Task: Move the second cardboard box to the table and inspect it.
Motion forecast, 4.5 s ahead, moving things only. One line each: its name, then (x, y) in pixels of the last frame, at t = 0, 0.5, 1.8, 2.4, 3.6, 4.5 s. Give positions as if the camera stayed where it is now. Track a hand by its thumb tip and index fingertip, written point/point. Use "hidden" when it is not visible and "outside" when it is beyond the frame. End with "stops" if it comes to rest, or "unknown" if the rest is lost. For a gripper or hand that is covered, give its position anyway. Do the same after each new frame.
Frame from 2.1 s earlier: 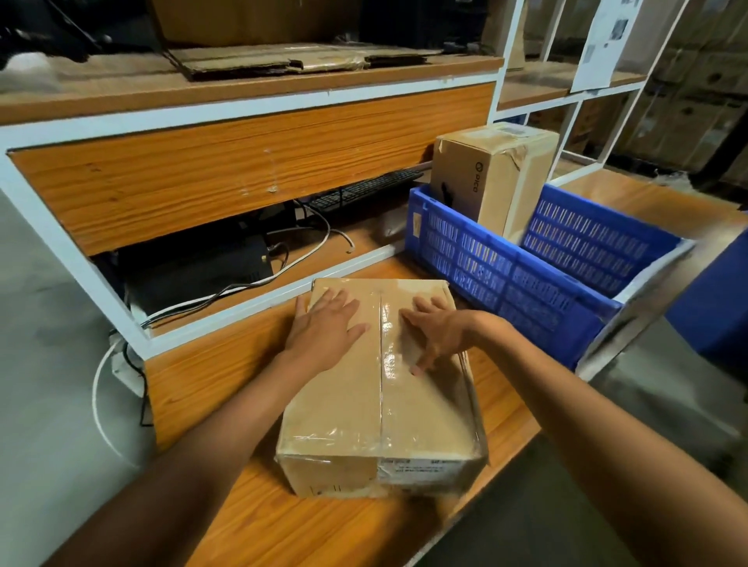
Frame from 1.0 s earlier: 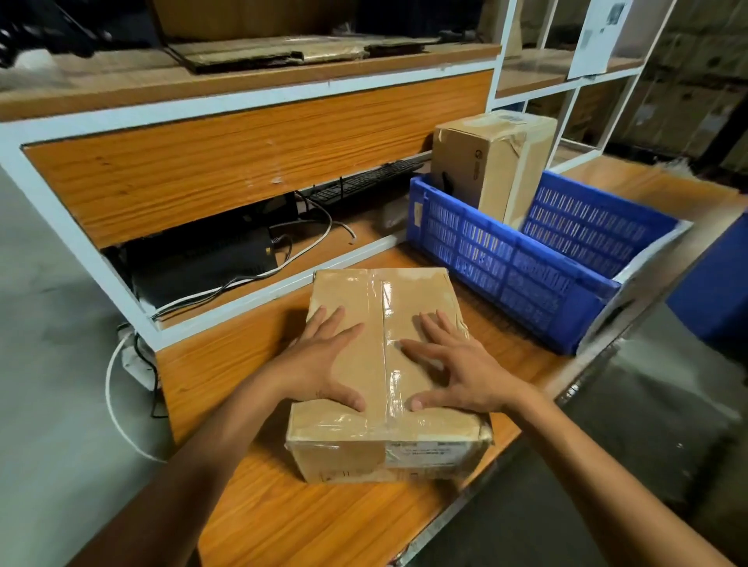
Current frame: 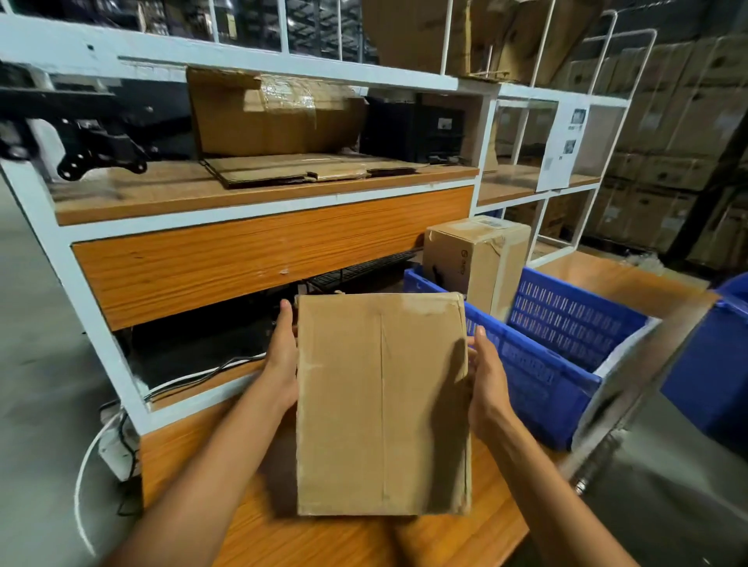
torn PICO cardboard box: (383, 404) (388, 383) (389, 385) (390, 384) (376, 424) (388, 417)
left hand: (291, 300)/(327, 319) (299, 312)/(310, 324) (376, 306)/(368, 306) (365, 305)/(357, 307) (329, 293)/(334, 322) (335, 323)/(359, 329)
right hand: (476, 328)/(451, 343) (499, 340)/(469, 364) (378, 318)/(380, 311) (401, 323)/(407, 312) (452, 312)/(442, 335) (435, 339)/(423, 342)

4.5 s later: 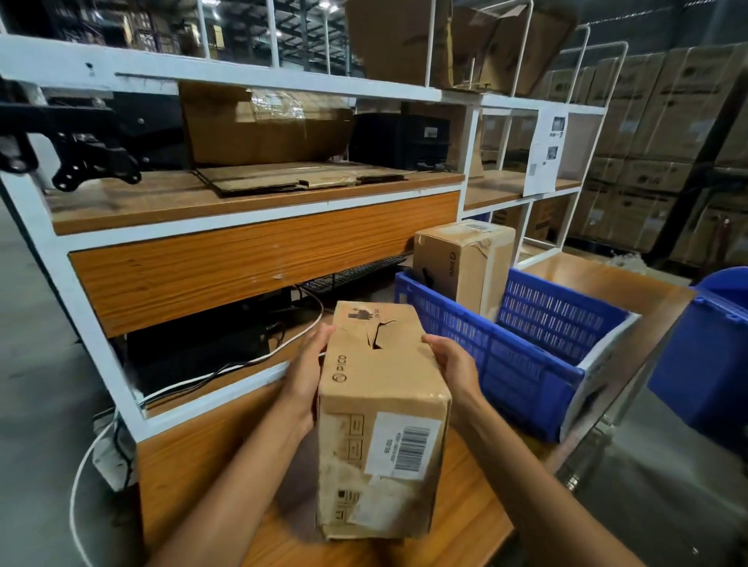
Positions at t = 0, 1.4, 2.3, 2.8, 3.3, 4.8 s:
torn PICO cardboard box: (381, 415) (382, 448) (385, 437) (384, 439) (384, 391) (382, 412)
left hand: (329, 326)/(351, 331) (379, 358)/(380, 346) (384, 357)/(365, 319) (384, 358)/(349, 325) (315, 304)/(361, 309) (332, 364)/(345, 373)
right hand: (424, 339)/(413, 342) (380, 374)/(383, 340) (385, 346)/(384, 326) (403, 334)/(403, 332) (457, 295)/(422, 310) (439, 366)/(419, 378)

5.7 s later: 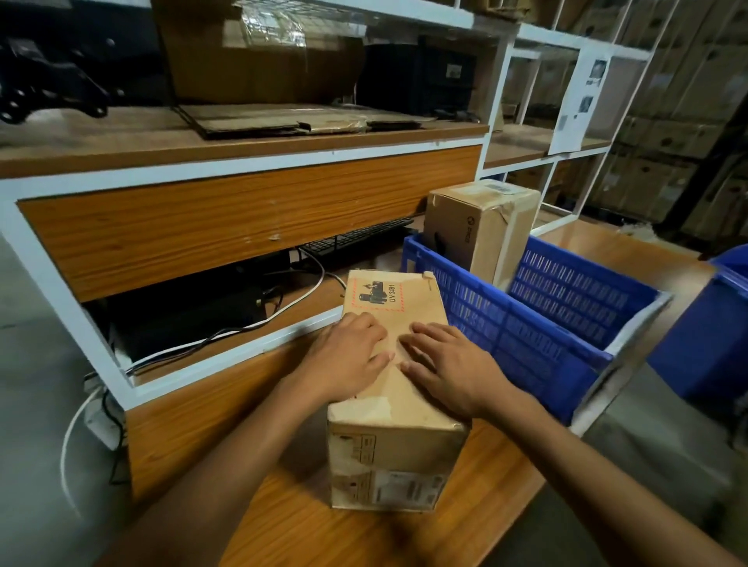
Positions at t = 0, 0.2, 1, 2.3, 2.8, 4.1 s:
torn PICO cardboard box: (394, 392) (394, 393) (390, 388) (448, 299) (625, 158) (557, 253)
left hand: (392, 345)/(389, 328) (391, 310)/(389, 309) (377, 285)/(378, 277) (371, 208)/(400, 234) (572, 0)/(588, 66) (513, 210)/(502, 216)
right hand: (397, 358)/(397, 329) (396, 335)/(400, 316) (413, 297)/(416, 294) (544, 242)/(502, 267) (735, 86)/(664, 129) (566, 228)/(593, 216)

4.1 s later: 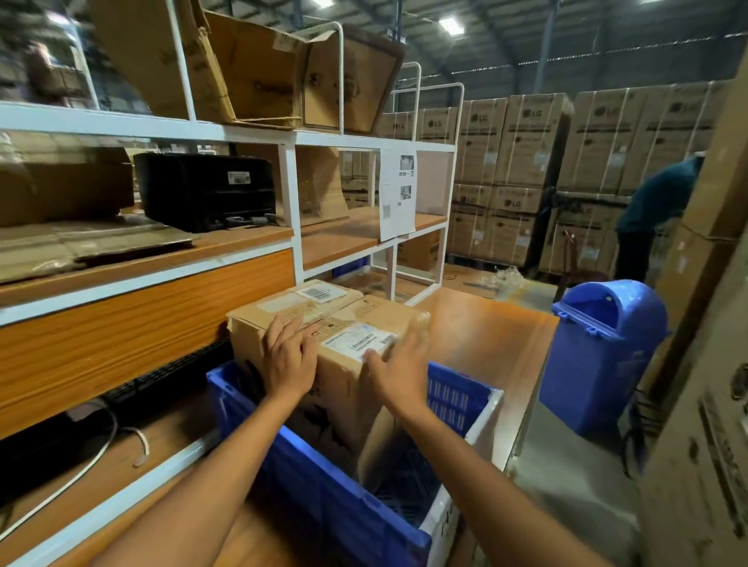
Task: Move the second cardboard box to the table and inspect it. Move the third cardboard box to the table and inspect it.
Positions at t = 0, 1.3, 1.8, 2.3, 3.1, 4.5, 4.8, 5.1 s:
torn PICO cardboard box: (356, 386) (361, 369) stops
left hand: (308, 333)/(311, 334) outside unknown
right hand: (363, 351)/(396, 326) outside unknown

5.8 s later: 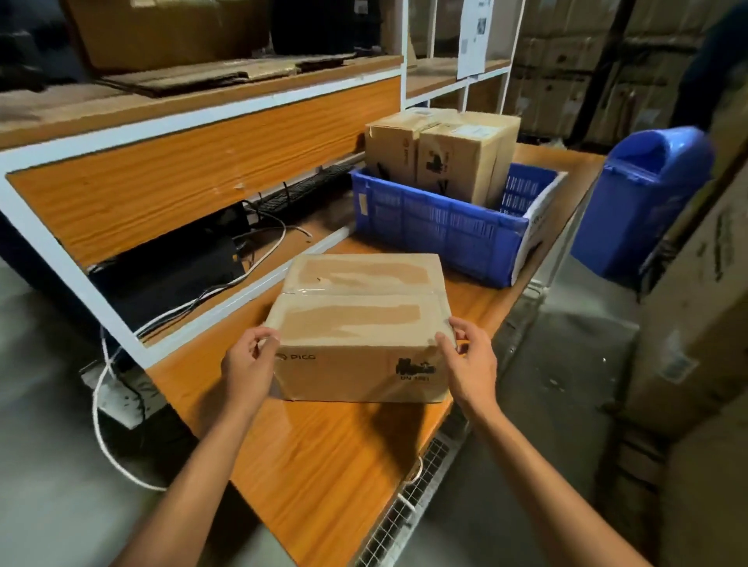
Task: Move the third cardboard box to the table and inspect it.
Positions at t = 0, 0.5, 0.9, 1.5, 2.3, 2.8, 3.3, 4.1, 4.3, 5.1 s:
PICO cardboard box with pale tape: (362, 327) (353, 341) (354, 338) (359, 344) (360, 345) (364, 349) (365, 353) (365, 351) (361, 351) (357, 347)
left hand: (275, 334)/(277, 332) (280, 335)/(278, 331) (294, 343)/(301, 346) (320, 324)/(320, 298) (313, 334)/(312, 282) (305, 337)/(320, 277) (352, 331)/(359, 267) (365, 323)/(374, 287) (366, 325)/(375, 299) (298, 354)/(306, 303)
right hand: (439, 332)/(449, 315) (387, 346)/(395, 331) (368, 347)/(378, 345) (334, 330)/(340, 307) (311, 334)/(324, 299) (318, 335)/(319, 285) (366, 329)/(357, 275) (390, 331)/(395, 313) (374, 342)/(390, 306) (294, 338)/(314, 319)

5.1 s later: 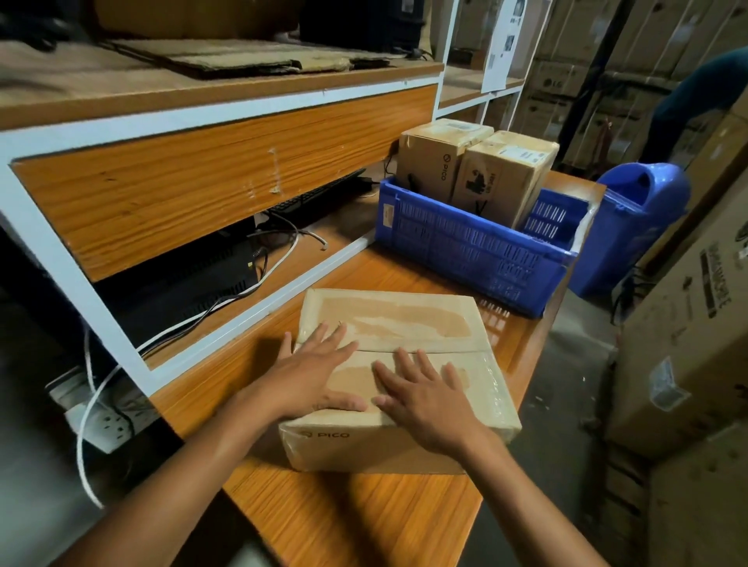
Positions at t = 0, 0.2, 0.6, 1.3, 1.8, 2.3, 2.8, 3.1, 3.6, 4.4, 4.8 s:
PICO cardboard box with pale tape: (397, 380) (396, 379) (389, 380) (391, 381) (392, 364) (375, 347) (380, 335) stops
left hand: (366, 404)/(360, 337) (361, 387)/(366, 339) (349, 370)/(347, 309) (375, 336)/(359, 299) (320, 268)/(301, 274) (277, 294)/(271, 284) (313, 325)/(312, 317) (320, 294)/(311, 314) (324, 274)/(317, 277) (371, 267)/(357, 279) (378, 281)/(375, 289)
right hand: (373, 391)/(374, 358) (357, 390)/(351, 373) (348, 379)/(343, 327) (417, 341)/(425, 312) (470, 302)/(482, 293) (468, 307)/(487, 310) (337, 325)/(346, 318) (337, 305)/(351, 315) (323, 297)/(345, 291) (362, 283)/(365, 269) (377, 284)/(381, 281)

